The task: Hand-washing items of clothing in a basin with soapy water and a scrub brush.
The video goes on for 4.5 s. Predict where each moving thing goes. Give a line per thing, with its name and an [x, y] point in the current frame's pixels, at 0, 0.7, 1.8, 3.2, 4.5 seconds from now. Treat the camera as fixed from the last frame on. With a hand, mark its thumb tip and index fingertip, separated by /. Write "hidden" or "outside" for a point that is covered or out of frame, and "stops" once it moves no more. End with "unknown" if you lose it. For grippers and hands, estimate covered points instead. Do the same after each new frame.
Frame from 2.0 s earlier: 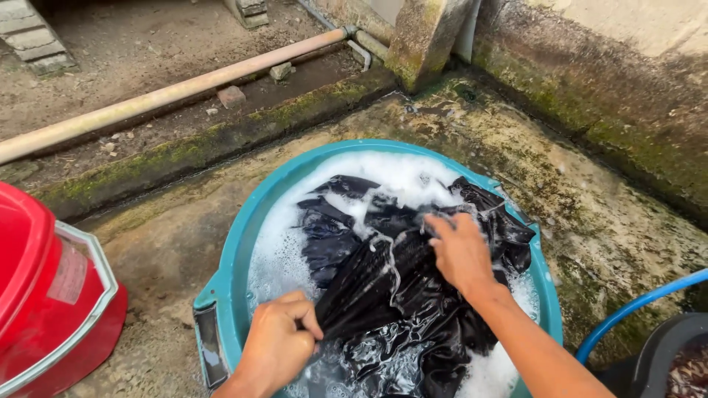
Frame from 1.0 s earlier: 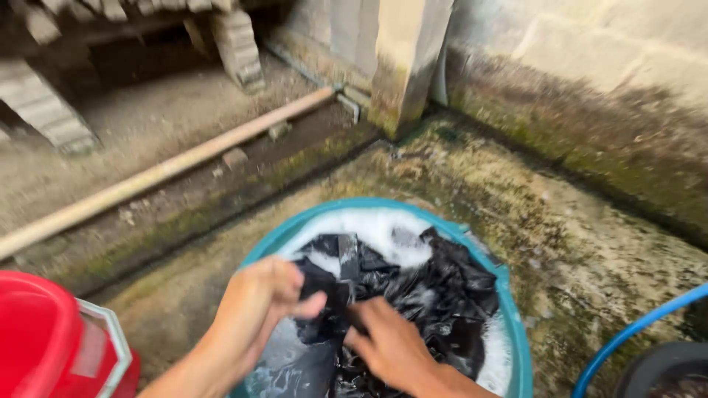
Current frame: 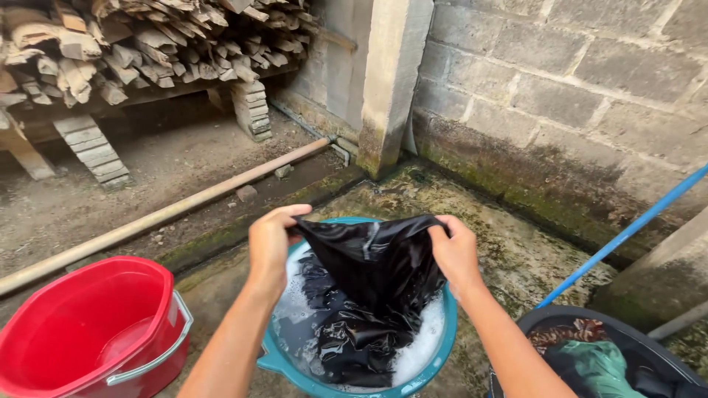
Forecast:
black garment: [371, 282] [372, 278] [355, 277] [367, 294] [365, 280]
left hand: [290, 221]/[307, 206] [324, 214]/[336, 213] [329, 207]/[331, 207] [382, 259]/[376, 253] [351, 228]/[352, 221]
right hand: [430, 227]/[426, 223] [423, 214]/[410, 217] [388, 247]/[389, 248] [370, 233]/[372, 230] [400, 228]/[388, 228]

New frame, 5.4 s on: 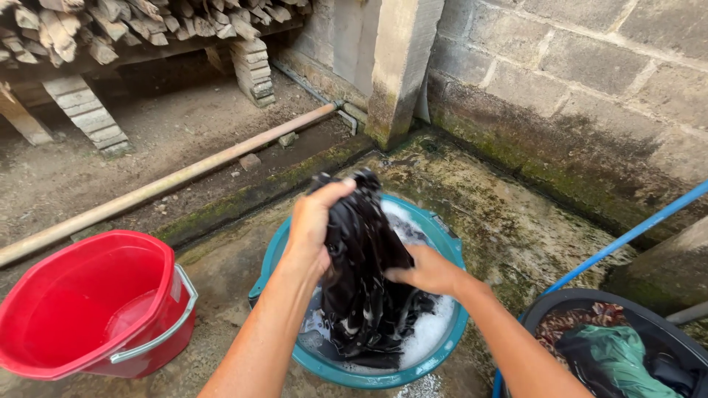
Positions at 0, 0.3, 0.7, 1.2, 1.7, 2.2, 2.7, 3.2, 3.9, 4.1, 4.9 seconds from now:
black garment: [363, 271] [363, 254] [369, 249] [373, 279] [367, 268] [361, 265] [353, 258] [344, 264] [363, 279] [375, 274] [361, 280]
left hand: [348, 184]/[355, 189] [298, 162]/[306, 165] [327, 165]/[337, 168] [383, 233]/[383, 227] [374, 215]/[368, 217] [347, 192]/[346, 194] [331, 190]/[328, 193] [304, 185]/[307, 188] [374, 225]/[372, 229] [351, 236]/[349, 235] [379, 214]/[379, 216]
right hand: [389, 275]/[388, 261] [432, 241]/[432, 241] [455, 191]/[446, 186] [403, 231]/[404, 228] [422, 215]/[417, 217] [406, 262]/[411, 249] [456, 224]/[445, 211] [438, 245]/[432, 254] [404, 232]/[403, 221] [470, 189]/[462, 188] [396, 211]/[367, 212]

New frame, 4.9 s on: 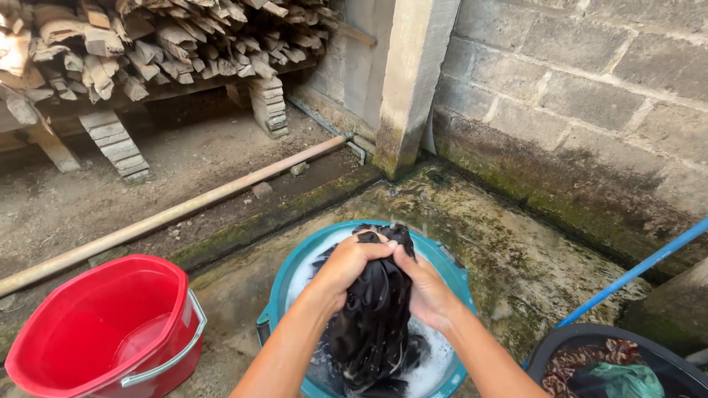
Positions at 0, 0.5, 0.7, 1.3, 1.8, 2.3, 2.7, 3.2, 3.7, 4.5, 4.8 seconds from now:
black garment: [374, 310] [377, 301] [377, 310] [385, 319] [401, 339] [376, 349] [392, 279] [409, 228] [387, 279] [379, 330] [379, 342]
left hand: [391, 245]/[391, 248] [363, 215]/[373, 226] [356, 205]/[384, 231] [379, 305]/[370, 279] [375, 356]/[361, 328] [377, 362]/[368, 335] [402, 333]/[362, 277] [365, 237]/[372, 231] [400, 179]/[404, 174] [370, 300]/[368, 277] [367, 353]/[363, 323]
right hand: [408, 243]/[380, 243] [410, 243]/[389, 246] [361, 284]/[371, 236] [385, 319]/[393, 286] [378, 349]/[388, 321] [388, 331]/[390, 319] [408, 220]/[403, 228] [514, 124]/[505, 131] [431, 278]/[447, 265] [397, 295]/[395, 274] [396, 351]/[389, 321]

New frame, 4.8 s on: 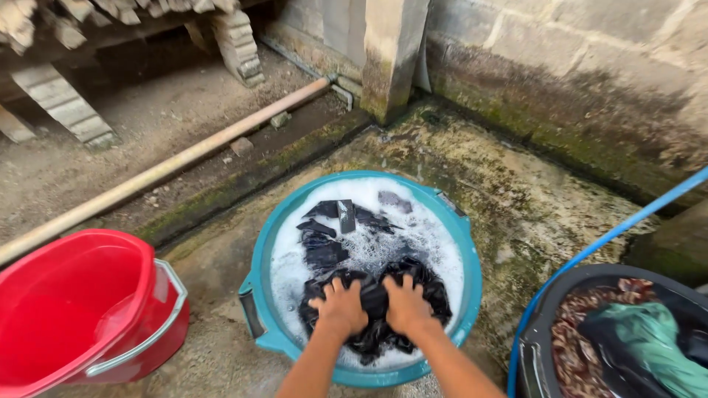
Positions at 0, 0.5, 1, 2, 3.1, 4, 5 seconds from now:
black garment: [374, 304] [371, 307] [370, 313] [402, 211] [377, 260] [383, 262] [358, 220]
left hand: [360, 316]/[354, 284] [364, 321]/[360, 303] [366, 319]/[364, 307] [401, 103]/[391, 93] [377, 189]/[377, 168] [431, 274]/[390, 184] [391, 193]/[383, 186]
right hand: [392, 312]/[384, 280] [388, 319]/[383, 292] [392, 356]/[392, 331] [432, 127]/[431, 84] [395, 201]/[391, 138] [361, 172]/[384, 157] [340, 274]/[350, 209]

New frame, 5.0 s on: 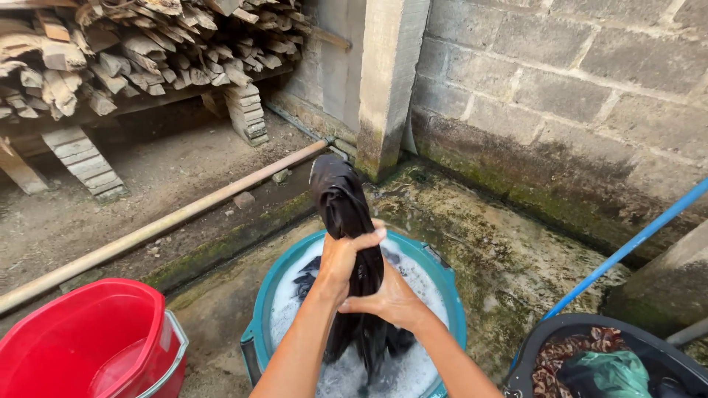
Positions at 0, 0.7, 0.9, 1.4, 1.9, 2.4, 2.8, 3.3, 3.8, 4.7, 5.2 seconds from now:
black garment: [356, 260] [373, 246] [364, 256] [361, 244] [376, 242] [373, 241] [365, 246] [447, 220] outside outside [614, 392]
left hand: [382, 238]/[376, 233] [376, 319]/[360, 256] [397, 298]/[378, 257] [370, 238]/[350, 223] [389, 249]/[370, 237] [386, 250]/[369, 233] [382, 262]/[372, 235] [471, 254]/[453, 212] outside/[636, 377] outside outside
right hand: [341, 305]/[349, 252] [374, 246]/[376, 227] [372, 240]/[370, 228] [392, 247]/[392, 243] [399, 250]/[372, 249] [388, 252]/[365, 255] [391, 223]/[408, 210] [459, 209]/[474, 191] [670, 397]/[699, 393] outside outside

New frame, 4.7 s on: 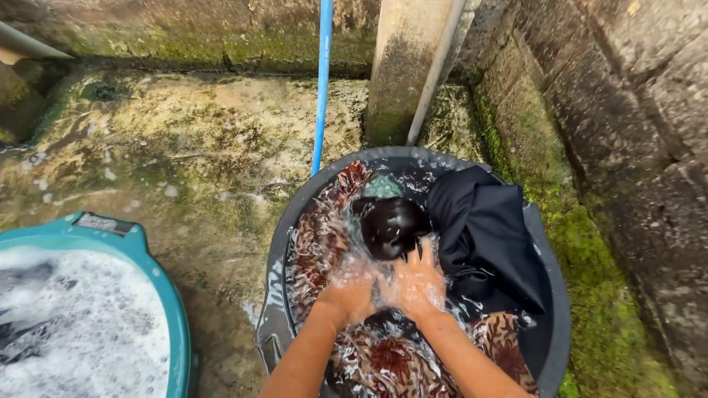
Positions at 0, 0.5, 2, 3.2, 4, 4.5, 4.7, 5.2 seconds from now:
black garment: [393, 232] [385, 230] hidden [341, 267] stops
left hand: [375, 304]/[373, 267] [363, 299]/[360, 296] outside outside outside outside outside outside
right hand: [381, 275]/[393, 257] [380, 278]/[384, 266] outside outside outside outside outside outside

